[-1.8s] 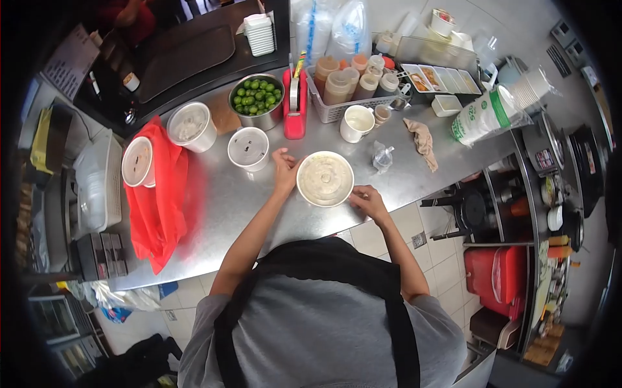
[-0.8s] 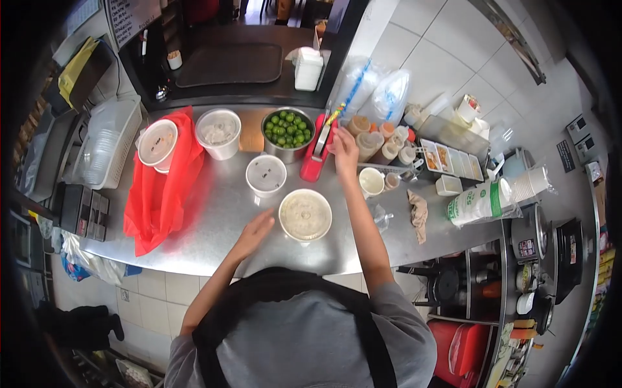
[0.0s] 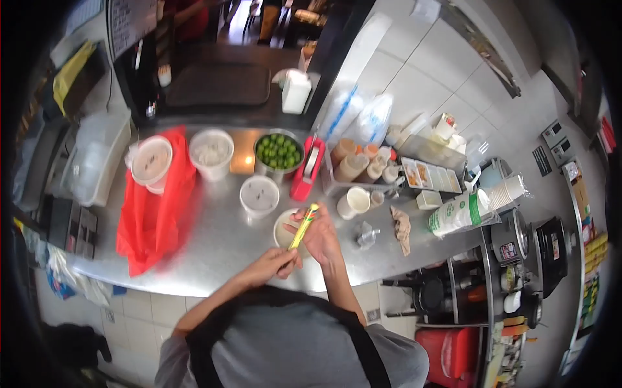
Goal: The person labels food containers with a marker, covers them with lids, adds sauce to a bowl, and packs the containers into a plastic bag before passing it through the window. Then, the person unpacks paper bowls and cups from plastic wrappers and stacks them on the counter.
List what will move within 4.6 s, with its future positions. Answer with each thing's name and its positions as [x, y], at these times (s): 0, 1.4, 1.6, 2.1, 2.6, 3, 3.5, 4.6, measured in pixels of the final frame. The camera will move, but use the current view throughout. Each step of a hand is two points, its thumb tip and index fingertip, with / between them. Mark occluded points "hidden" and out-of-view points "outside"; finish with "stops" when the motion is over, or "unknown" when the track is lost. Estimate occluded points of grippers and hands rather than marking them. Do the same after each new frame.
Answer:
yellow marker: [303, 227] [322, 224] [319, 219] [321, 220] [319, 219] [326, 223] [306, 243] [325, 136]
red plastic bag: [154, 211] [154, 211] [154, 211] [154, 211] [154, 211] [154, 211] [154, 211] [165, 218]
left hand: [294, 250]/[299, 265] [282, 265]/[287, 255] [281, 264]/[288, 255] [282, 263]/[287, 255] [283, 264]/[286, 256] [291, 259]/[285, 247] [295, 258]/[288, 260] [188, 249]/[188, 253]
right hand: [318, 222]/[305, 221] [298, 220]/[305, 222] [298, 220]/[306, 224] [303, 220]/[309, 224] [304, 220]/[308, 224] [299, 222]/[311, 226] [320, 226]/[323, 222] [321, 137]/[335, 119]

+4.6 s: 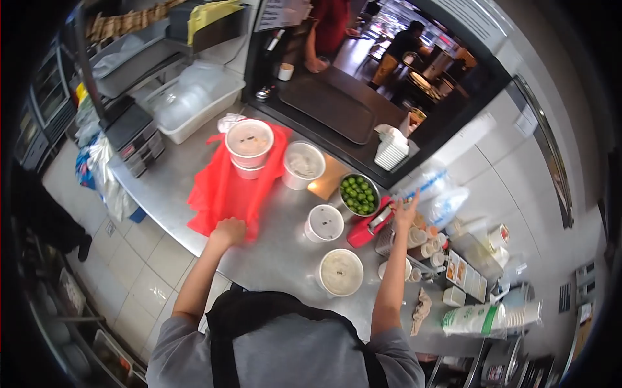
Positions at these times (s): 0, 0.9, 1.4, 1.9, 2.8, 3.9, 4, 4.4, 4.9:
lidded paper bowl of creamy food: [341, 273] [341, 273] [274, 248] [200, 202] stops
red plastic bag: [231, 192] [218, 215] [213, 214] [222, 207] [227, 207] stops
lidded paper bowl of orange food: [250, 140] [239, 167] stops
small lidded white cup: [325, 223] [325, 223] [325, 223] [325, 223] [323, 222] [305, 242] [306, 243] [303, 241] [282, 242]
left hand: [241, 230]/[237, 233] [178, 228]/[179, 211] [182, 232]/[178, 207] [168, 214]/[168, 188] [164, 190]/[159, 166] [299, 223]/[305, 225] [298, 223]/[304, 225] [294, 223]/[302, 225] [274, 223]/[282, 225]
right hand: [400, 201]/[419, 191] [350, 290]/[347, 291] [296, 262]/[293, 252] [218, 208]/[221, 209] [317, 209]/[333, 201] [327, 235]/[320, 230] [326, 235]/[319, 230] [324, 230]/[316, 227] [314, 173]/[320, 172]

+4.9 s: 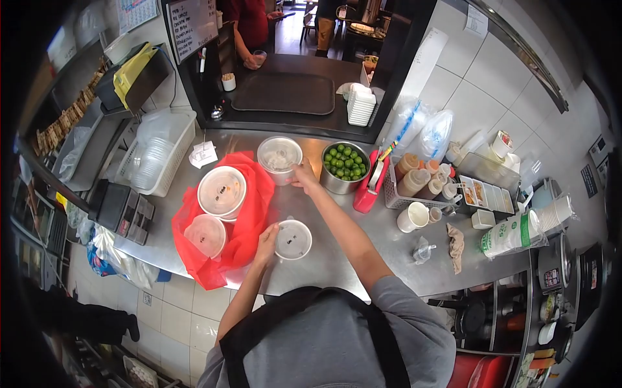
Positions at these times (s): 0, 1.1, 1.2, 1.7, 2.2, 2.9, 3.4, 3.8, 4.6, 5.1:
small lidded white cup: [292, 240] [296, 211] stops
lidded paper bowl of white chunks: [280, 156] [335, 231] [335, 232] [335, 258] [336, 251] [339, 245] [340, 244] [340, 246] [335, 249] [341, 247]
left hand: [276, 226]/[284, 224] [312, 231]/[310, 218] [315, 235]/[312, 221] [322, 237]/[325, 240] [325, 238]/[329, 238] [327, 237]/[334, 239] [328, 240]/[334, 240] [323, 243]/[330, 241] [327, 235]/[333, 235] [332, 226]/[334, 226]
right hand: [292, 162]/[299, 159] [358, 221]/[358, 213] [351, 218]/[349, 214] [350, 241]/[347, 240] [350, 241]/[344, 238] [349, 242]/[344, 242] [347, 242]/[344, 243] [345, 243]/[346, 248] [349, 235]/[347, 232] [374, 227]/[368, 222]

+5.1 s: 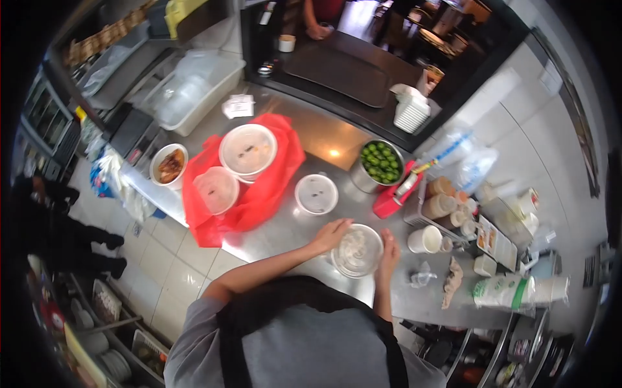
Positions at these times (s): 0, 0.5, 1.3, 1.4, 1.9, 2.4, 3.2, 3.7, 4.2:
lidded paper bowl of white chunks: [357, 250] [384, 250] [384, 250] [384, 250] [384, 250] [384, 250] [367, 241] [370, 233] [370, 233]
left hand: [348, 222]/[350, 223] [345, 226]/[346, 220] [398, 193]/[396, 206] [399, 200]/[396, 206] [399, 201]/[398, 199] [374, 216]/[375, 202] [336, 222]/[347, 223] [346, 226]/[342, 208] [358, 252]/[343, 211]
right hand: [388, 237]/[383, 230] [401, 216]/[407, 210] [366, 269]/[368, 269] [356, 282]/[359, 282] [363, 293]/[362, 294] [367, 283]/[363, 287] [393, 247]/[378, 235] [421, 162]/[424, 159] [434, 172]/[433, 165]

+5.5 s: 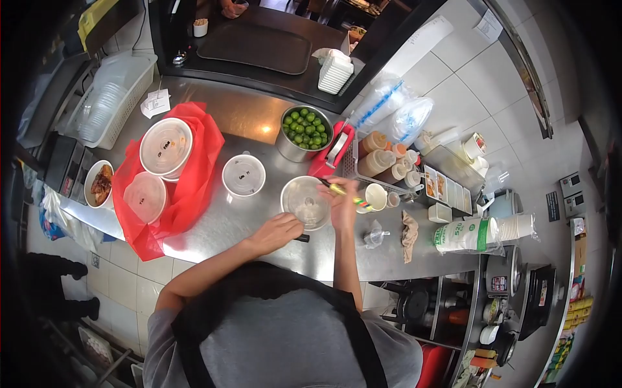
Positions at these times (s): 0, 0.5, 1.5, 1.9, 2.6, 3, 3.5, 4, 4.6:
yellow marker: [345, 195] [327, 191] [330, 190] [332, 190] [334, 189] [344, 188] [332, 207] [315, 215] [360, 118]
left hand: [295, 236]/[298, 231] [300, 240]/[303, 237] [300, 240]/[303, 237] [301, 240]/[304, 237] [299, 240]/[304, 237] [302, 242]/[304, 235] [308, 231]/[303, 218] [302, 237]/[292, 223] [284, 212]/[279, 211]
right hand: [355, 183]/[335, 183] [306, 191]/[315, 196] [312, 190]/[319, 196] [315, 190]/[321, 195] [318, 191]/[323, 194] [325, 186]/[332, 192] [302, 207]/[318, 207] [326, 190]/[342, 179] [355, 117]/[360, 107]

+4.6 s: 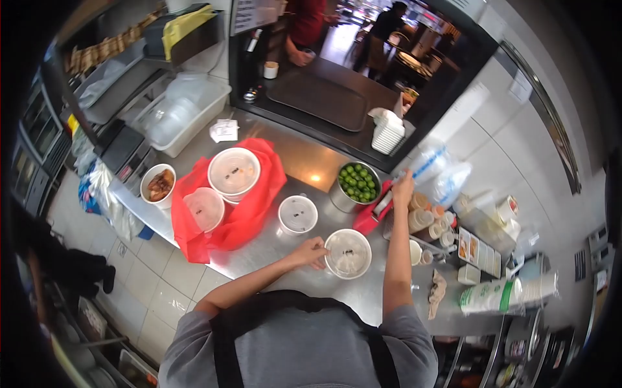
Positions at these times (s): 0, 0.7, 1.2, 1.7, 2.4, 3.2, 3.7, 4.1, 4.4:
lidded paper bowl of white chunks: [347, 253] [222, 154] [189, 194] [191, 199] stops
open paper bowl of browned meat: [158, 184] [158, 184] [158, 184] [158, 184] [144, 190] [339, 261] stops
beige cloth rag: [436, 293] [436, 293] [436, 293] [436, 293] [436, 293] [436, 293] [438, 291] [437, 289] [431, 310]
left hand: [329, 252]/[324, 251] [197, 171]/[202, 173] [159, 201]/[168, 198] [155, 200]/[161, 204] [135, 204]/[140, 210] [307, 257]/[309, 262] [323, 248]/[323, 243] [356, 250]/[355, 249] [353, 248]/[349, 250]
right hand: [402, 177]/[407, 169] [385, 204]/[392, 194] [375, 199]/[380, 188] [342, 192]/[346, 178] [372, 205]/[376, 194] [389, 260]/[387, 260] [428, 307]/[432, 305] [436, 302]/[441, 301] [445, 309]/[444, 310]

